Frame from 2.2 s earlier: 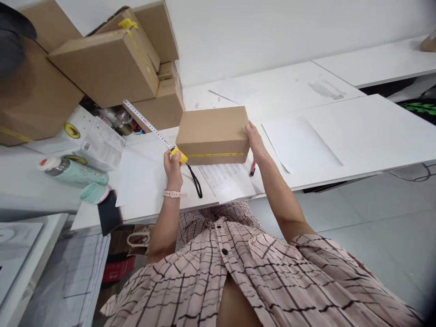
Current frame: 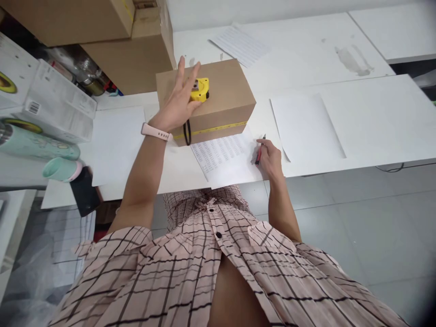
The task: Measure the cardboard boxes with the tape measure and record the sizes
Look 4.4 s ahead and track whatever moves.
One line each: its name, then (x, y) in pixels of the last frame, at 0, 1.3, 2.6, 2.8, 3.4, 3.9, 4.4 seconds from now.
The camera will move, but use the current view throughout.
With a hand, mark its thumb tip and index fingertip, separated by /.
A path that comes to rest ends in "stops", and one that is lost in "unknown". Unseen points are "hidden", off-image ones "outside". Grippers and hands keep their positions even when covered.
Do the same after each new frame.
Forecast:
red and black pen: (260, 152) (244, 156) stops
left hand: (201, 100)/(194, 69) (228, 184)/(229, 171) stops
right hand: (264, 146)/(256, 142) (218, 157)/(228, 161) (221, 163)/(228, 165) stops

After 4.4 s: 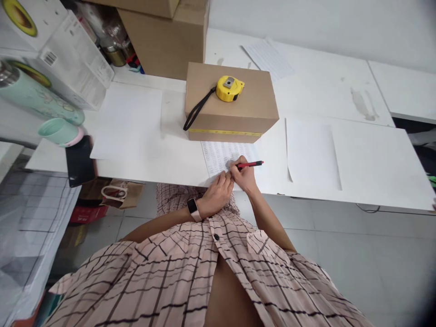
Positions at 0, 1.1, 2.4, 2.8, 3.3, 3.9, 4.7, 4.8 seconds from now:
yellow tape measure: (229, 89) (229, 89) (241, 118) (226, 114) (223, 114) (154, 68) (175, 112) (198, 163)
red and black pen: (249, 164) (248, 164) (246, 156) stops
left hand: (229, 189)/(233, 176) (229, 189)/(233, 176) (252, 128)/(251, 92) (238, 121)/(234, 88) (234, 123)/(230, 87) (166, 64)/(155, 61) (188, 116)/(187, 113) (207, 160)/(207, 158)
right hand: (231, 165)/(237, 169) (233, 164)/(238, 168) (284, 125)/(273, 116) (273, 103)/(268, 96) (262, 104)/(257, 105) (280, 90)/(284, 92) (311, 67)/(297, 84) (303, 57)/(289, 77)

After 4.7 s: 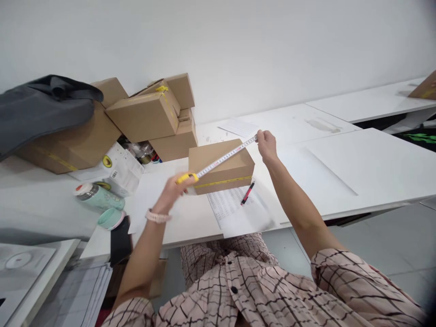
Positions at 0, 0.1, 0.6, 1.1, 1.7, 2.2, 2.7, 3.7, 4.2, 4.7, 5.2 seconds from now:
small cardboard box with yellow tape: (221, 166) (221, 166) (221, 166) (221, 166) (222, 164) (216, 154) (215, 155) (217, 160) stops
yellow tape measure: (187, 179) (211, 209) (228, 200) (236, 197) (189, 184) (222, 191) (235, 206) (193, 193) (194, 194) (220, 226) (208, 194)
left hand: (195, 179)/(195, 177) (215, 203)/(216, 202) (225, 187)/(231, 191) (235, 183)/(238, 188) (187, 174)/(189, 175) (226, 182)/(224, 182) (241, 198)/(237, 198) (196, 187)/(190, 183) (196, 186)/(191, 185) (226, 233)/(222, 216) (218, 199)/(207, 184)
right hand: (258, 130)/(256, 139) (249, 129)/(248, 138) (220, 137)/(221, 142) (218, 140)/(220, 144) (245, 151)/(244, 144) (228, 127)/(227, 134) (223, 127)/(226, 135) (233, 133)/(233, 138) (246, 149)/(240, 147) (267, 153)/(256, 144) (243, 188)/(246, 190)

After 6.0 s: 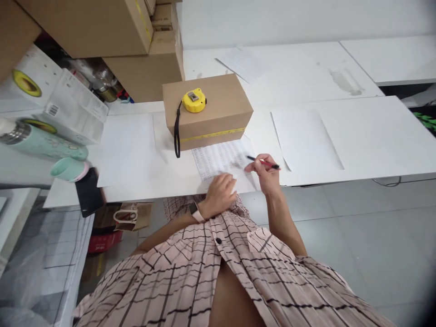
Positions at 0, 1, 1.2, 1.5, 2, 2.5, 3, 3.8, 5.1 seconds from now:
red and black pen: (264, 163) (247, 166) (247, 165) (245, 166) (246, 166) (247, 165) (246, 165) (248, 165) (259, 160)
left hand: (234, 187)/(235, 178) (235, 195)/(237, 180) (234, 195)/(237, 180) (234, 194)/(237, 181) (234, 195)/(236, 180) (234, 194)/(237, 180) (234, 194)/(236, 180) (233, 194)/(236, 180) (205, 132)/(202, 120)
right hand: (255, 159)/(255, 161) (228, 165)/(233, 168) (229, 165)/(236, 171) (228, 166)/(235, 171) (229, 167)/(236, 171) (230, 167)/(237, 171) (230, 167)/(237, 171) (231, 166)/(237, 170) (268, 157)/(261, 146)

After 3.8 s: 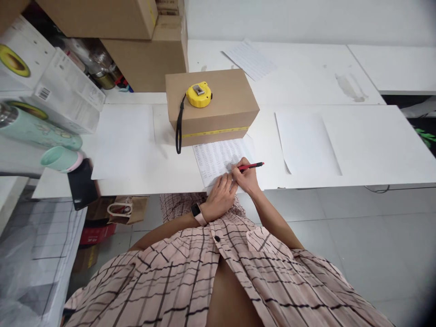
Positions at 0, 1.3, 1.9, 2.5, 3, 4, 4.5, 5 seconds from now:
yellow tape measure: (199, 94) (199, 94) (199, 95) (157, 141) (138, 170) (195, 161) (137, 91) (145, 94)
red and black pen: (249, 165) (261, 161) (261, 162) (261, 162) (261, 160) (245, 151) (230, 142) (230, 142)
left hand: (233, 194)/(236, 180) (210, 130)/(207, 117) (207, 102)/(190, 77) (138, 137)/(156, 128) (121, 170)/(137, 160) (192, 165)/(188, 146) (131, 76)/(134, 84) (140, 78)/(143, 86)
right hand: (233, 166)/(239, 170) (269, 159)/(263, 146) (268, 159)/(261, 149) (266, 162)/(262, 157) (266, 160)/(267, 159) (222, 136)/(226, 147) (251, 76)/(251, 84) (240, 83)/(245, 92)

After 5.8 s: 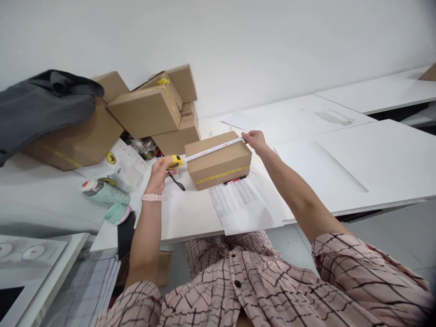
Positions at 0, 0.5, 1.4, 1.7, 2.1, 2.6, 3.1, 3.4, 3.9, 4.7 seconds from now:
small cardboard box with yellow tape: (218, 160) (218, 160) (218, 160) (218, 160) (218, 157) (211, 148) (211, 149) (210, 150) (211, 150) (221, 162)
yellow tape measure: (174, 162) (230, 190) (231, 180) (189, 189) (185, 163) (229, 186) (237, 192) (235, 190) (232, 195) (237, 240)
left hand: (173, 158)/(172, 159) (231, 184)/(233, 183) (231, 174)/(232, 176) (192, 185)/(184, 181) (187, 158)/(183, 158) (234, 183)/(228, 178) (243, 191)/(237, 184) (244, 193)/(236, 184) (238, 198)/(229, 186) (244, 253)/(237, 226)
right hand: (242, 133)/(247, 139) (210, 131)/(215, 136) (211, 130)/(214, 135) (253, 128)/(247, 132) (231, 130)/(234, 130) (225, 122)/(223, 129) (219, 123)/(221, 129) (218, 123)/(222, 128) (220, 121)/(221, 128) (264, 148)/(250, 151)

